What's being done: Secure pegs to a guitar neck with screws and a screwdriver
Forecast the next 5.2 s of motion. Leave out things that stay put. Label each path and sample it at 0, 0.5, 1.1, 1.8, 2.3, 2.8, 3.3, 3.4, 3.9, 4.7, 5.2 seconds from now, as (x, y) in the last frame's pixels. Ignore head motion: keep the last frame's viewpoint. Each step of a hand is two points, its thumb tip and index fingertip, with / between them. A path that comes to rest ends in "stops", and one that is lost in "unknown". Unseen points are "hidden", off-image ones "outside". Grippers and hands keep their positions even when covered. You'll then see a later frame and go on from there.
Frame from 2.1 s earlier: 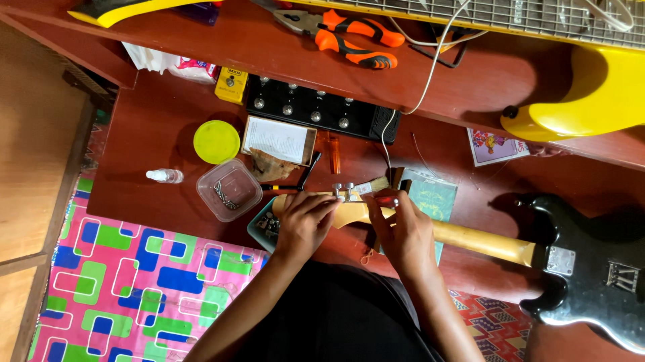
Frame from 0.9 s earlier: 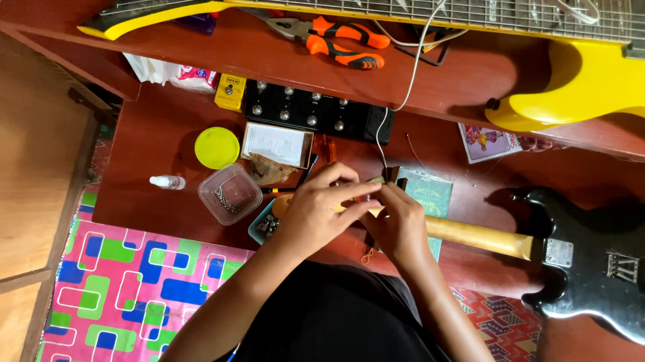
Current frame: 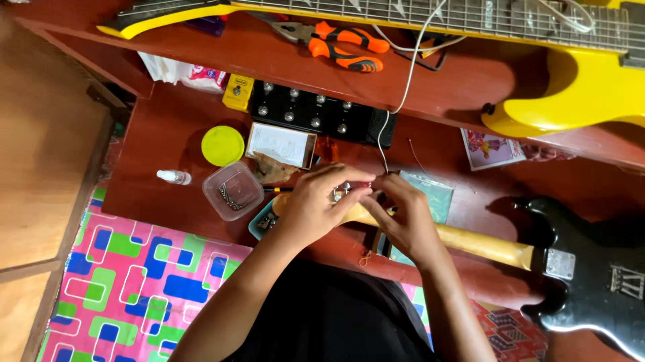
red-handled screwdriver: (357, 186) (367, 185) (370, 185) (358, 183) (360, 180) (366, 188) (376, 201) (381, 203) (369, 198) (439, 216) (364, 231)
left hand: (369, 189)/(375, 176) (379, 192)/(384, 177) (376, 187)/(376, 173) (362, 184)/(372, 173) (358, 178)/(366, 169) (364, 190)/(370, 182) (378, 207)/(387, 199) (382, 205)/(391, 199) (384, 209)/(390, 195) (340, 207)/(342, 193) (302, 214)/(303, 186)
right hand: (359, 197)/(370, 192) (369, 189)/(369, 188) (362, 190)/(367, 187) (359, 193)/(363, 193) (367, 193)/(368, 186) (366, 192)/(371, 192) (378, 205)/(384, 211) (381, 203)/(390, 209) (375, 196)/(382, 200) (438, 190)/(433, 210) (355, 236)/(357, 235)

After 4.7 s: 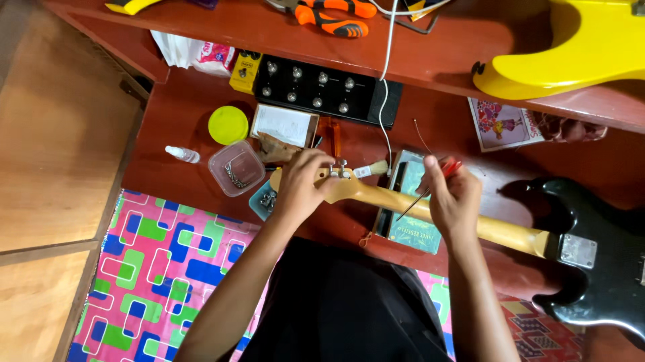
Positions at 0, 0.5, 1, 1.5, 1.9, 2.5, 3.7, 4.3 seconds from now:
red-handled screwdriver: (431, 188) (358, 206) (352, 209) (346, 211) (343, 213) (345, 218) stops
left hand: (334, 181)/(336, 166) (295, 186)/(296, 157) (277, 202)/(276, 202) (270, 200)/(271, 209) (274, 201)/(276, 208) (258, 198)/(256, 196) (212, 215)/(212, 206) (217, 215)/(222, 205)
right hand: (430, 160)/(426, 182) (348, 210)/(352, 210) (330, 220)/(334, 206) (339, 197)/(346, 193) (327, 214)/(331, 207) (279, 210)/(277, 205) (298, 210)/(293, 209) (302, 207)/(294, 206)

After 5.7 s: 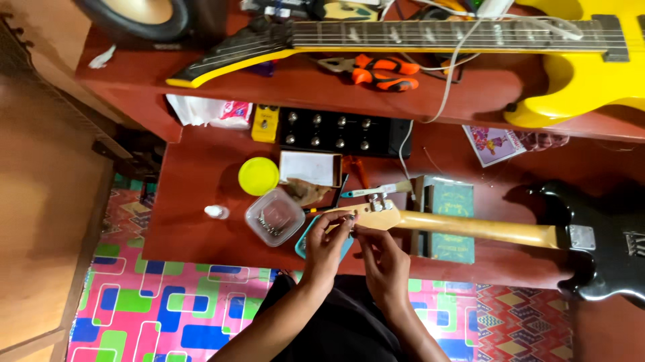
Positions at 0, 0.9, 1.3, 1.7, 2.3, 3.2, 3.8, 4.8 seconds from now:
chrome tuning peg: (350, 218) (406, 210) (404, 214) (388, 215) (387, 218) (397, 212) (398, 220) (378, 217)
left hand: (349, 220)/(349, 215) (403, 214)/(401, 210) (408, 221)/(403, 213) (393, 218)/(385, 219) (393, 224)/(385, 219) (396, 219)/(394, 209) (402, 225)/(399, 219) (380, 218)/(377, 213)
right hand: (359, 241)/(357, 232) (403, 206)/(393, 204) (410, 210)/(405, 212) (426, 218)/(415, 214) (412, 222)/(409, 216) (416, 212)/(421, 204) (413, 226)/(406, 221) (391, 213)/(387, 215)

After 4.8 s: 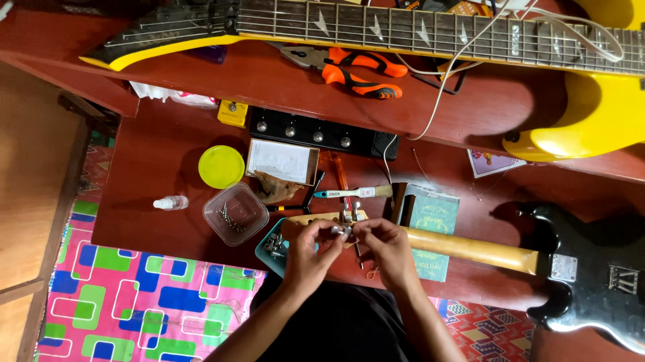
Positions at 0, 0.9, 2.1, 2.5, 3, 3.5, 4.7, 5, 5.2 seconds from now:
chrome tuning peg: (343, 231) (339, 214) (337, 213) (335, 211) (334, 214) stops
left hand: (343, 236)/(341, 229) (335, 214)/(339, 206) (336, 215)/(338, 205) (332, 214)/(331, 205) (329, 214)/(333, 204) (327, 213)/(332, 202) (328, 216)/(333, 202) (324, 215)/(330, 204) (318, 218)/(325, 210)
right hand: (358, 228)/(354, 229) (347, 219)/(345, 216) (342, 223)/(341, 221) (341, 224)/(341, 220) (341, 225)/(347, 221) (343, 224)/(349, 223) (339, 222)/(347, 221) (348, 226)/(352, 225) (379, 242)/(377, 246)

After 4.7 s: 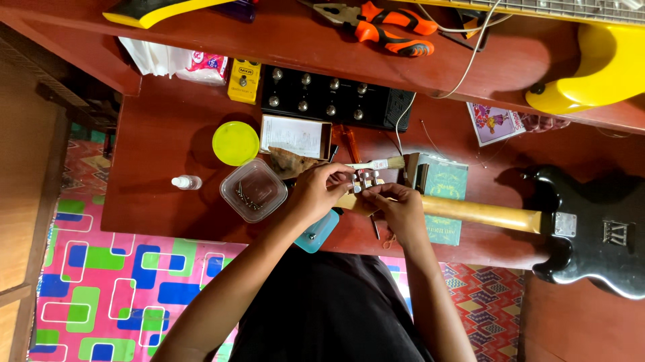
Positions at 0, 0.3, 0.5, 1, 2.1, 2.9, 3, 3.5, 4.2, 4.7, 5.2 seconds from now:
red-handled screwdriver: (375, 227) (375, 227) (375, 227) hidden (419, 187) (415, 187) (414, 187) (414, 193) (410, 194) (403, 194) (392, 197)
left hand: (350, 188)/(354, 174) (347, 186)/(352, 175) (343, 189)/(350, 180) (342, 202)/(346, 197) (353, 198)/(358, 200) (358, 195)/(361, 193) (359, 195)/(361, 193) (359, 194)/(361, 190) (360, 191)/(361, 190) (358, 193)/(360, 191) (432, 198)/(434, 192)
right hand: (361, 193)/(368, 192) (370, 195)/(373, 195) (399, 211)/(396, 215) (375, 222)/(380, 225) (398, 191)/(395, 186) (394, 192)/(392, 187) (392, 192)/(391, 188) (394, 193)/(393, 188) (391, 197)/(390, 191) (382, 195)/(385, 191) (381, 203)/(383, 201)

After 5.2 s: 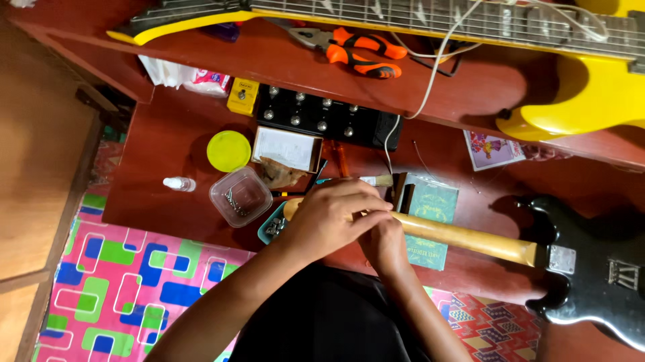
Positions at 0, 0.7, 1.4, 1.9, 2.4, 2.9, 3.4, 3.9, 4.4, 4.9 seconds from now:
red-handled screwdriver: (365, 212) (373, 195) (373, 194) (370, 188) (362, 186) (358, 180) (359, 191) (357, 202) (366, 204) (358, 207)
left hand: (387, 214)/(389, 208) (368, 212)/(377, 193) (371, 200)/(367, 196) (362, 200)/(367, 193) (366, 200)/(363, 196) (366, 197)/(369, 194) (355, 197)/(362, 198) (358, 206)/(359, 203) (355, 208)/(359, 208) (351, 218)/(355, 204)
right hand: (361, 219)/(363, 217) (370, 198)/(381, 191) (371, 202)/(379, 188) (368, 197)/(380, 189) (361, 201)/(372, 188) (366, 187)/(371, 182) (378, 190)/(382, 202) (367, 203)/(371, 192) (366, 208)/(378, 202) (354, 204)/(373, 197)

